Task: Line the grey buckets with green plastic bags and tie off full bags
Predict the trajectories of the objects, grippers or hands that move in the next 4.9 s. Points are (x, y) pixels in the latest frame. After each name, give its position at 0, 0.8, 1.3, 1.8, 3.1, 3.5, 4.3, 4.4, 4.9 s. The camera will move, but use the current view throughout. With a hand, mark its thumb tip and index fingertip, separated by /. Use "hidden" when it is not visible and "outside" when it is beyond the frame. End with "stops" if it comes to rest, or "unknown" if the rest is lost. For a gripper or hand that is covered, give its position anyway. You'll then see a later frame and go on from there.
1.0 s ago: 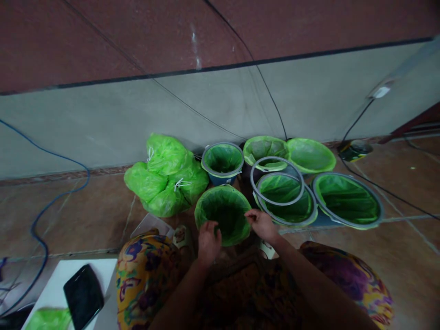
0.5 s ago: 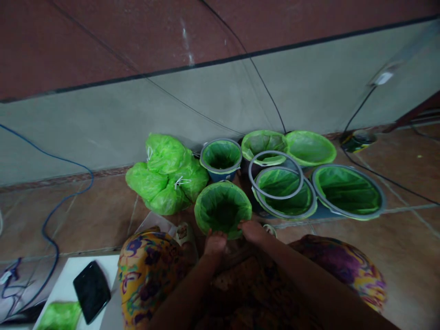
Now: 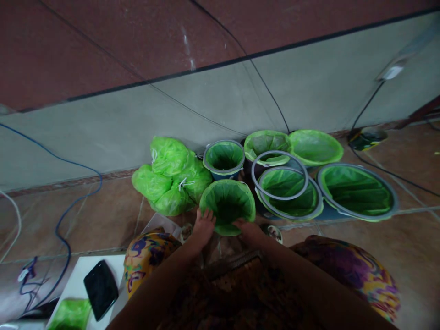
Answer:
left hand: (212, 226)/(216, 223) (228, 237)/(228, 237) (207, 223)/(212, 219) (214, 234)/(215, 236) (219, 237)/(219, 238) (204, 226)/(205, 228) unknown
right hand: (244, 234)/(234, 227) (249, 229)/(244, 227) (242, 228)/(235, 224) (239, 232)/(236, 232) unknown

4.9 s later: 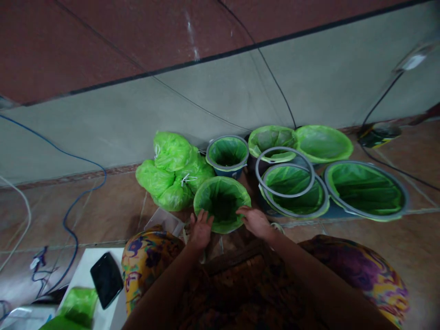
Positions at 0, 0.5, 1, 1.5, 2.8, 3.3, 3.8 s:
grey plastic rim ring: (285, 172) (285, 172) (285, 172) (285, 172) (288, 168) (237, 180) (227, 203)
left hand: (209, 228)/(214, 219) (224, 232)/(226, 233) (218, 231)/(223, 223) (230, 236)/(231, 234) (222, 233)/(228, 222) (192, 195)/(196, 196) (200, 207)/(201, 207)
right hand: (243, 219)/(235, 215) (244, 225)/(240, 225) (250, 219)/(240, 217) (249, 225)/(243, 224) (290, 189)/(291, 191) (260, 191)/(262, 195) (246, 204)/(250, 208)

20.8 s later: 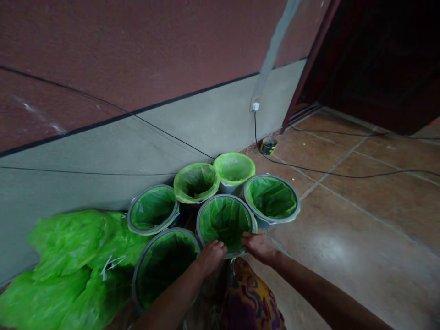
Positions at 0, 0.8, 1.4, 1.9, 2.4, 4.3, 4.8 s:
left hand: (222, 254)/(224, 258) (218, 256)/(222, 257) (219, 256)/(225, 253) (216, 249)/(223, 242) (172, 237)/(172, 234) (149, 236)/(153, 236) (143, 236)/(148, 235)

